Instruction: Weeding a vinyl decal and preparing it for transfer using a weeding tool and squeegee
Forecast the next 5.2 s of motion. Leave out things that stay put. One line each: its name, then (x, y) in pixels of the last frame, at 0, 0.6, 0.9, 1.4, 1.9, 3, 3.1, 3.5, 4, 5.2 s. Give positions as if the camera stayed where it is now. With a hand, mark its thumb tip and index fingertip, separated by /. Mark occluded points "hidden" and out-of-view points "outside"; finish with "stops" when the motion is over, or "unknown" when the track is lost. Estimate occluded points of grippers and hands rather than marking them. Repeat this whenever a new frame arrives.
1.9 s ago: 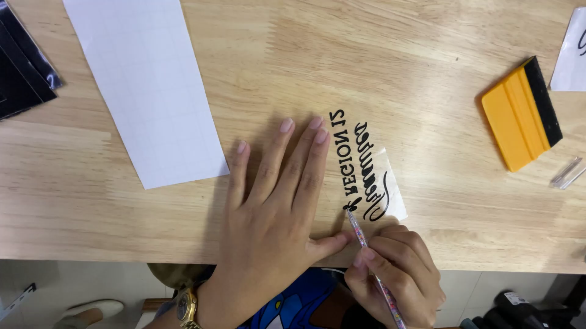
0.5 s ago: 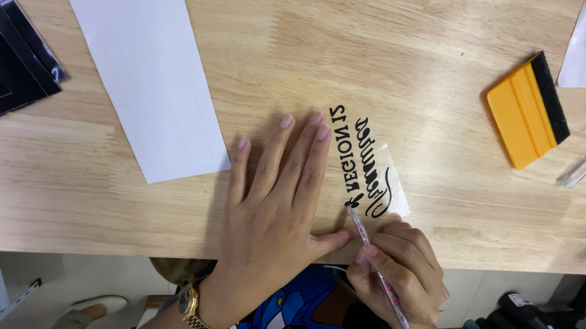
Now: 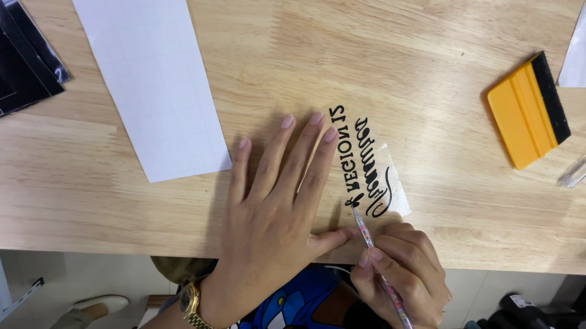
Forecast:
glittery weeding pen: (383, 272) (393, 281) (391, 278) (389, 277) (385, 277) outside outside outside outside outside
left hand: (364, 225)/(333, 132) (363, 220)/(333, 130) (360, 216)/(331, 131) (361, 213)/(330, 130) (358, 214)/(330, 131) (357, 249)/(325, 142) (328, 209)/(320, 151) (357, 234)/(318, 158) (353, 236)/(317, 159) (348, 249)/(308, 171)
right hand: (364, 253)/(374, 249) (370, 252)/(370, 244) (366, 249)/(368, 243) (366, 250)/(367, 241) (360, 247)/(358, 243) outside outside outside outside outside

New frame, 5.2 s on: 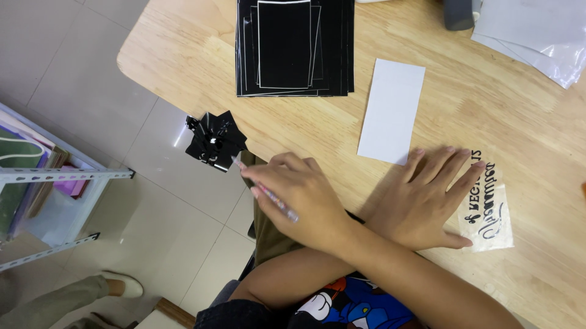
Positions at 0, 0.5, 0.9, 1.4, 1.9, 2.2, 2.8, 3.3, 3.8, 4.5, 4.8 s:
glittery weeding pen: (265, 189) (283, 144) (350, 194) (573, 295) (520, 270) (526, 271) (514, 264) (506, 264) stops
left hand: (468, 244)/(479, 163) (467, 239)/(477, 160) (463, 240)/(483, 160) (473, 248)/(496, 161) (468, 240)/(489, 160) (468, 241)/(485, 158) stops
right hand: (255, 190)/(243, 174) (271, 146)/(257, 153) (306, 177)/(321, 184) (545, 255)/(541, 242) (498, 242)/(498, 244) (508, 245)/(504, 246) (493, 237)/(493, 240) (489, 239)/(489, 239) (495, 240)/(494, 244) (488, 239)/(489, 237) (489, 239)/(490, 238)

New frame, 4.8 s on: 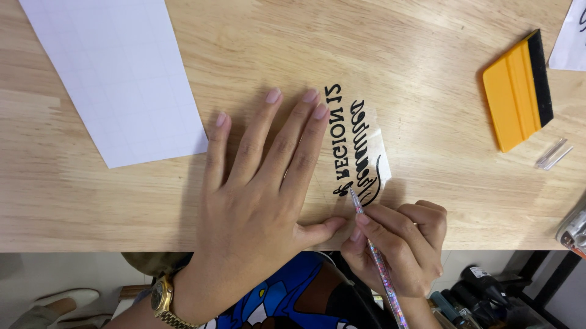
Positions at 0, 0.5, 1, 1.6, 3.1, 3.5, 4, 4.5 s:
glittery weeding pen: (379, 260) (380, 258) (378, 259) (382, 256) (381, 256) (383, 257) (403, 239) (386, 240)
right hand: (357, 225)/(360, 221) (362, 222)/(364, 220) (358, 225)/(361, 220) (365, 221)/(367, 219) (365, 221)/(365, 219) (366, 222)/(367, 221) (369, 191)/(376, 201) (361, 185)/(354, 202)

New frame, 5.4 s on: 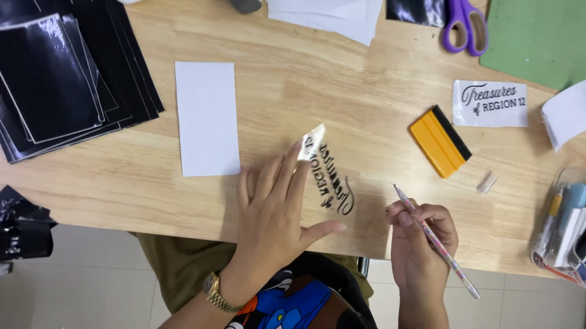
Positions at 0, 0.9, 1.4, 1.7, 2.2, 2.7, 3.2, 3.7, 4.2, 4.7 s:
glittery weeding pen: (437, 242) (429, 275) (428, 235) (437, 231) (388, 246) (399, 308) (386, 310) (390, 323) (416, 307) (414, 317)
clump of black vinyl scraps: (24, 227) (24, 227) (18, 228) (3, 233) outside (338, 289) (319, 270) (343, 289) (344, 282) (341, 273)
clear decal sheet with mirrored black lettering: (328, 175) (314, 191) stops
left hand: (348, 226)/(305, 162) (310, 241)/(300, 211) outside outside outside (349, 311)/(344, 281) (318, 267)/(307, 270) (343, 295)/(329, 294) (349, 306)/(343, 280) (343, 293)/(326, 277)
right hand: (404, 217)/(414, 219) (396, 257)/(401, 251) (411, 230)/(419, 228) (421, 225)/(427, 227) (365, 246)/(372, 239) (367, 310)/(393, 320) outside/(376, 320) outside/(379, 326) (406, 308)/(386, 287) (392, 319)/(382, 294)

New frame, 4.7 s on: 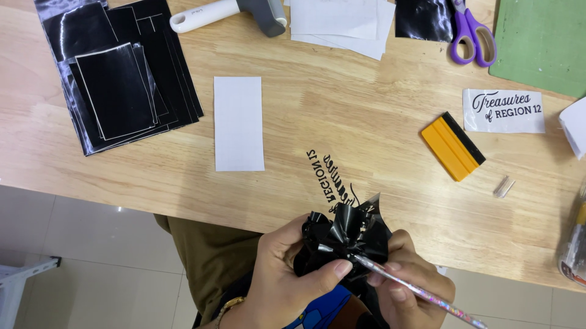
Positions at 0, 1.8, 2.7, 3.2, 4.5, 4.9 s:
glittery weeding pen: (417, 290) (425, 310) (376, 287) (371, 288) (427, 266) (440, 259)
clump of black vinyl scraps: (346, 241) (353, 233) (336, 223) (332, 216) (354, 237) (356, 237)
left hand: (349, 263)/(334, 250) (341, 323)/(340, 232) outside/(324, 222) (336, 327)/(317, 216) (348, 284)/(345, 262) (339, 267)/(337, 249)
right hand: (396, 292)/(386, 269) (380, 324)/(373, 314) (343, 321)/outside (344, 315)/outside (375, 260)/(406, 283) (394, 257)/(419, 260)

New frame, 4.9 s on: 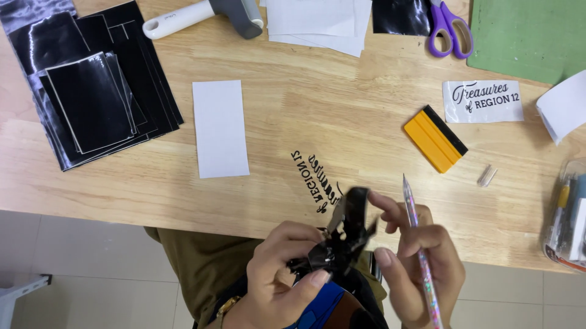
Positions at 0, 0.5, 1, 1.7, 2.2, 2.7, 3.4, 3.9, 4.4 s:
glittery weeding pen: (421, 254) (496, 268) (521, 276) (528, 268) (541, 323) (492, 296) (395, 241) (352, 246) (347, 240)
clump of black vinyl scraps: (339, 238) (398, 249) (477, 270) (471, 270) (474, 266) stops
left hand: (323, 269)/(321, 251) (382, 269)/(380, 225) (438, 292)/(458, 268) (411, 295)/(438, 284) (270, 271)/(281, 254) (238, 260)/(243, 246) (337, 220)/(294, 168) (332, 209)/(294, 167) (330, 208)/(294, 167)
right hand: (377, 255)/(402, 256) (443, 247)/(483, 258) (479, 257)/(519, 275) (502, 263)/(522, 267) (512, 257)/(518, 275) unknown

